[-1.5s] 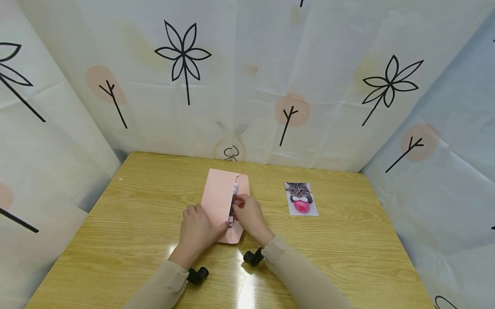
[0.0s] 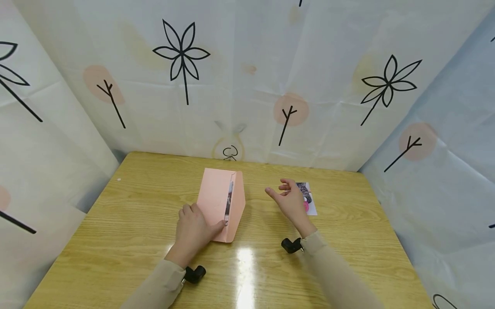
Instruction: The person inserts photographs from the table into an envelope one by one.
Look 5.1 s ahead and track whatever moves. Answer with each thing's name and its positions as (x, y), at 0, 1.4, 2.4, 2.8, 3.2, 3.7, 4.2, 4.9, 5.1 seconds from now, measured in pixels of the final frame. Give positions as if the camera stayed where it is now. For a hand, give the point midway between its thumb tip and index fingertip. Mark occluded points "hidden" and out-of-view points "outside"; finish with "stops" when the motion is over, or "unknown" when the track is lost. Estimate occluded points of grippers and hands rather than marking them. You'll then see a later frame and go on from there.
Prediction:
photograph of cat with pink ball: (306, 197) (299, 198) (300, 198) (299, 198) (300, 199) (301, 201) (295, 202) (282, 183) (279, 178)
right hand: (272, 185) (305, 196) (306, 198) (305, 199) (307, 200) (310, 200) (306, 198) (295, 182) (292, 178)

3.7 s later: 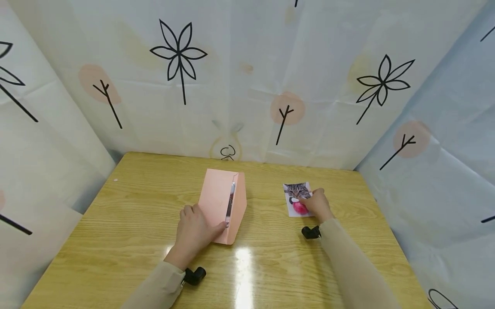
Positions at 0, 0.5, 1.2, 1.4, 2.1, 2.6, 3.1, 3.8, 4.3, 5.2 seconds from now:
photograph of cat with pink ball: (299, 199) (293, 200) (280, 182) (277, 176) (263, 173) (253, 179) (248, 186) (237, 198) (236, 198) (232, 201)
right hand: (307, 198) (303, 197) (293, 181) (289, 176) (275, 174) (265, 181) (258, 188) (246, 197) (244, 192) (232, 198)

